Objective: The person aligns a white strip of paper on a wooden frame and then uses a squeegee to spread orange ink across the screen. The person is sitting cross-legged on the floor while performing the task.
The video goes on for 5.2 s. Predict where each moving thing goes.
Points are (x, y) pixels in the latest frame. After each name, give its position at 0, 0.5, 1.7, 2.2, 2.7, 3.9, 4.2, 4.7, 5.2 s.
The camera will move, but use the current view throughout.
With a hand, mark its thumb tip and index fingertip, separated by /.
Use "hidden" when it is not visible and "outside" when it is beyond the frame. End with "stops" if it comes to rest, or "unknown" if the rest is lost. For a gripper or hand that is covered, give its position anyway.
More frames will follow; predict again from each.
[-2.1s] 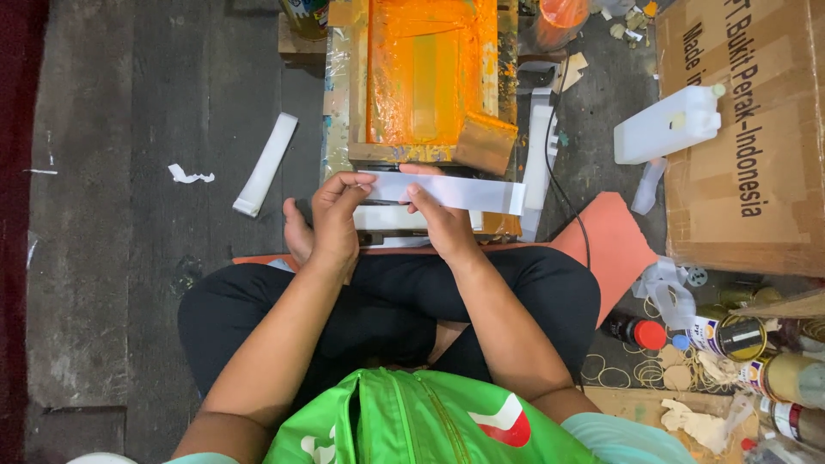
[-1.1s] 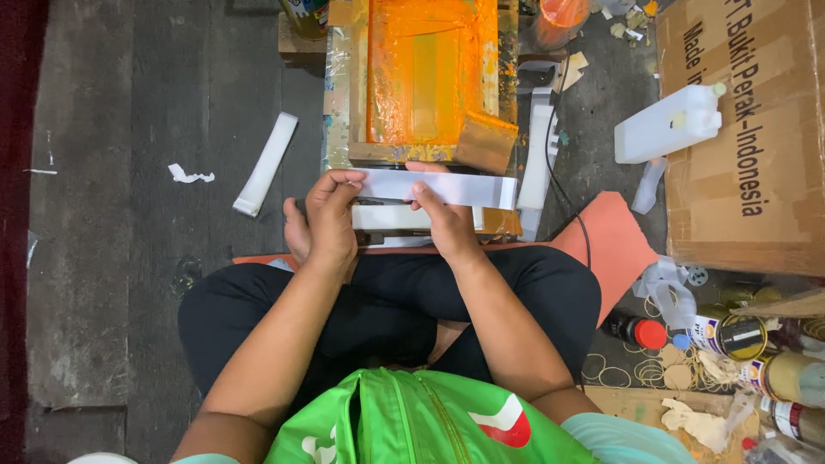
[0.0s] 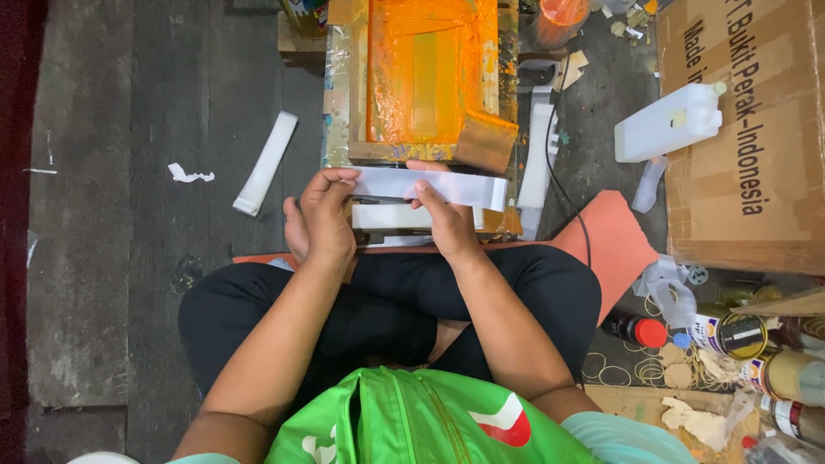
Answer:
translucent white strip: (423, 186) (412, 184) (390, 177) (381, 173) (377, 167) (338, 190) (329, 200) (348, 193) (351, 194)
left hand: (354, 183)/(357, 172) (341, 182)/(344, 172) (321, 174)/(322, 166) (312, 172)/(311, 165) (309, 170)/(294, 168) (384, 188)/(387, 162) (400, 194)/(401, 169) (396, 190)/(401, 168) (387, 187)/(396, 168)
right hand: (419, 186)/(412, 166) (421, 186)/(412, 166) (426, 183)/(418, 164) (429, 179)/(422, 158) (442, 172)/(439, 155) (407, 190)/(404, 179) (399, 200)/(394, 191) stops

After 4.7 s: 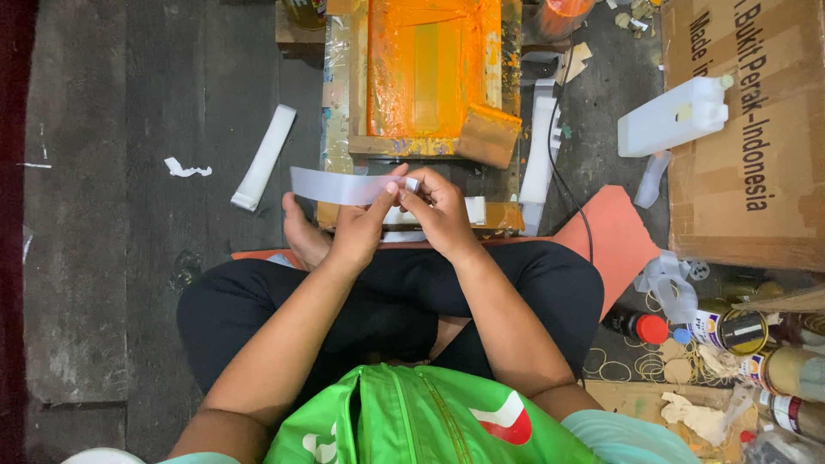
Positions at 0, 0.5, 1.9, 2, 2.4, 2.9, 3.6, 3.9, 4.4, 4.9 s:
translucent white strip: (348, 188) (351, 189) (376, 177) (381, 177) (389, 174) (403, 171) (411, 165) (411, 162) (400, 161) (359, 140)
left hand: (397, 185)/(402, 162) (388, 182)/(397, 162) (371, 169)/(389, 165) (374, 163)/(389, 168) (373, 154)/(373, 185) (361, 161)/(361, 206) (344, 165)/(364, 185) (346, 168)/(370, 169) (358, 169)/(374, 164) (353, 165)/(363, 146)
right hand: (398, 194)/(395, 189) (402, 190)/(398, 188) (446, 178)/(444, 176) (448, 176)/(447, 174) (456, 175)/(456, 172) (475, 172)/(476, 169) (481, 171)/(481, 166) (481, 170)/(481, 166) (468, 169)/(469, 168) (376, 221)/(380, 221)

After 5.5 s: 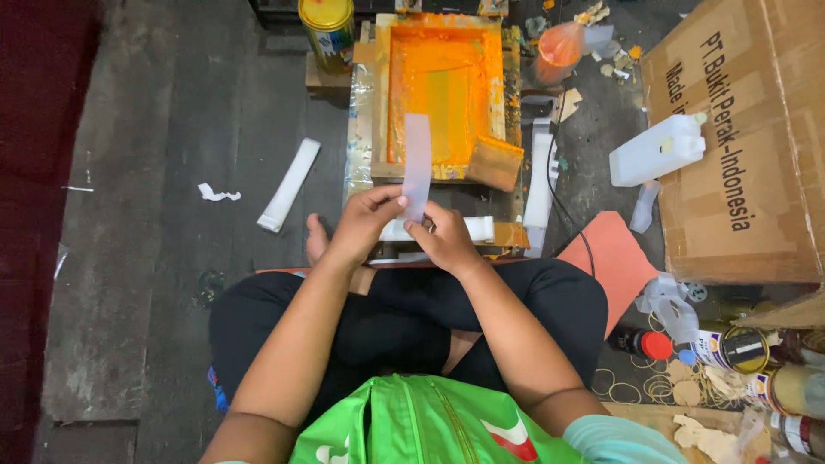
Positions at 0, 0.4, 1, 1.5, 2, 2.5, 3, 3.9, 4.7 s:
translucent white strip: (416, 168) (400, 212) (385, 249) (417, 237) (461, 152) (457, 120) (450, 119) (454, 118) (470, 106)
wooden screen frame with orange ink: (438, 98) (438, 98) (436, 101) (440, 95) (453, 44) (449, 44) (446, 46) stops
wooden squeegee: (495, 164) (495, 164) (493, 163) (495, 156) (525, 82) stops
left hand: (411, 197)/(414, 184) (401, 207)/(402, 190) (392, 225)/(398, 209) (406, 235)/(410, 220) (418, 185)/(420, 177) (446, 224)/(443, 196) (456, 226)/(445, 180) (458, 221)/(449, 183) (447, 181)/(431, 135)
right hand: (406, 221)/(414, 225) (438, 201)/(452, 164) (462, 191)/(462, 138) (468, 180)/(465, 142) (483, 103)/(492, 82) (481, 108)/(491, 86) (482, 113)/(493, 89) (481, 117)/(491, 93) (481, 119)/(491, 96)

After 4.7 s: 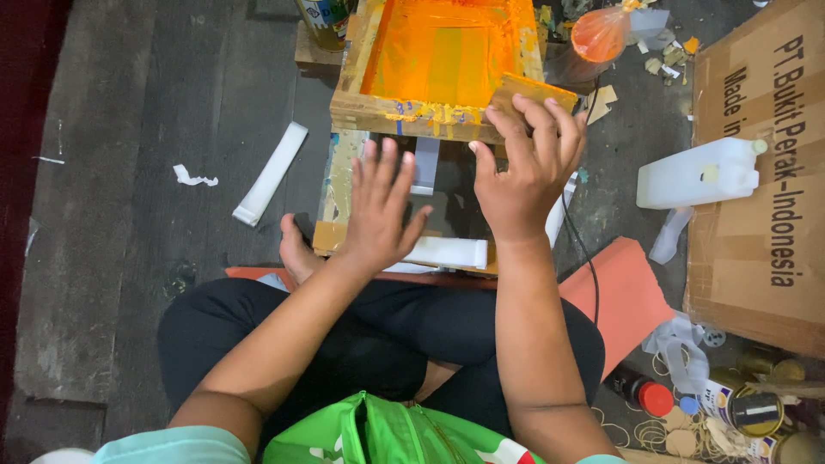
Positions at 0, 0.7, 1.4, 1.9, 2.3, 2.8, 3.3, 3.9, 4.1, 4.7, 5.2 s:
wooden screen frame with orange ink: (443, 48) (441, 82) (440, 91) stops
wooden squeegee: (531, 104) (499, 159) (490, 175) (486, 183) (475, 205) (461, 124) (456, 109) (445, 169) (452, 143) (451, 107) (446, 146)
left hand: (431, 206)/(412, 155) (399, 176)/(376, 129) (406, 195)/(374, 143) (413, 230)/(369, 166) (405, 216)/(367, 178) (398, 165)/(371, 118) (412, 127)/(379, 81) (399, 217)/(367, 167) (396, 196)/(370, 155) (397, 131)/(381, 93) (390, 178)/(371, 134)
right hand: (478, 138)/(489, 114) (466, 184)/(477, 133) (451, 206)/(483, 130) (474, 202)/(479, 150) (466, 216)/(461, 210) (463, 134)/(454, 127) (453, 125)/(441, 93) (448, 182)/(429, 153) (461, 149)/(443, 147) (458, 124)/(440, 89) (426, 158)/(431, 133)

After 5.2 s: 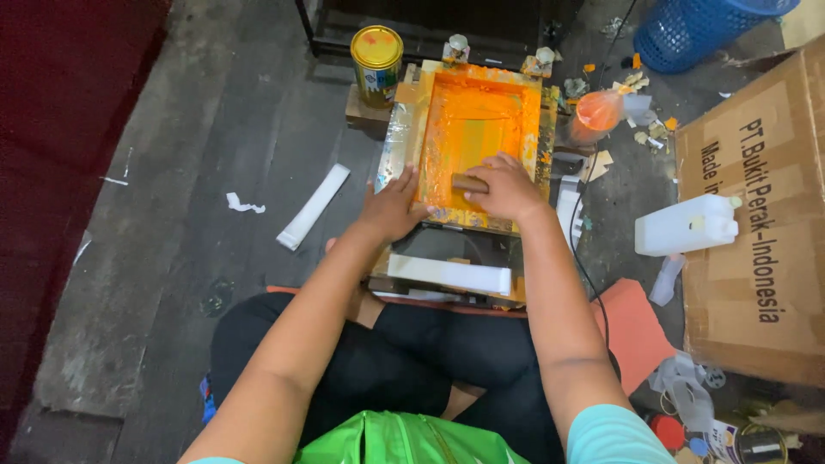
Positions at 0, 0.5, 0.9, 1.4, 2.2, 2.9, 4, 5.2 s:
wooden squeegee: (481, 186) (484, 170) (487, 153) (482, 184) (491, 163) (481, 187) (484, 161) (485, 150)
left hand: (434, 208)/(417, 172) (434, 204)/(416, 171) (443, 178)/(422, 146) (443, 202)/(419, 162) (435, 220)/(412, 179) (432, 219)/(412, 183) (430, 198)/(419, 166) (432, 204)/(420, 169)
right hand: (464, 193)/(467, 174) (482, 175)/(473, 163) (485, 162)/(481, 140) (474, 192)/(470, 174) (482, 171)/(478, 158) (457, 196)/(466, 175) (481, 171)/(472, 148) (487, 162)/(475, 139)

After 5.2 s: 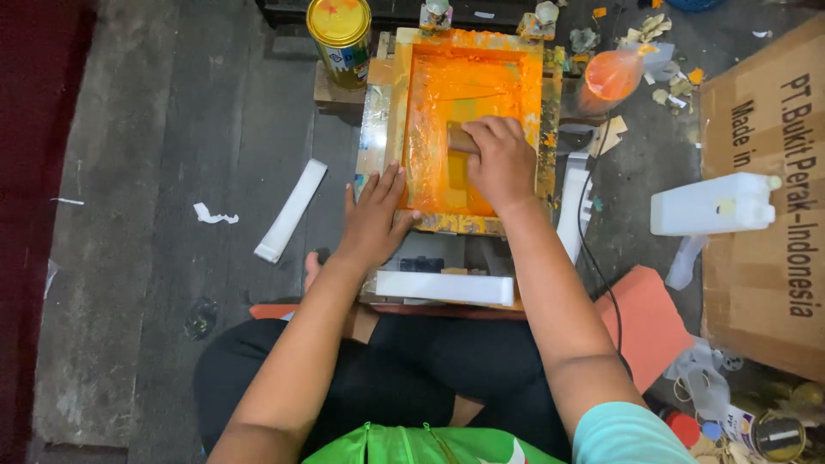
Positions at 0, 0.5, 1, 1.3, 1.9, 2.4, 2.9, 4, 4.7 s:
wooden squeegee: (477, 140) (469, 190) (476, 166) (476, 139) (466, 218) (475, 154) (467, 174) (463, 151) (477, 169)
left hand: (420, 212)/(403, 170) (419, 231)/(399, 189) (417, 233)/(401, 191) (420, 212)/(403, 172) (416, 242)/(398, 201) (423, 222)/(403, 180) (419, 226)/(397, 183) (422, 215)/(395, 169) (419, 243)/(396, 195)
right hand: (481, 154)/(465, 129) (457, 204)/(452, 174) (478, 175)/(466, 160) (478, 154)/(465, 127) (468, 225)/(451, 206) (478, 168)/(462, 147) (461, 187)/(456, 156) (459, 168)/(457, 133) (481, 178)/(461, 157)

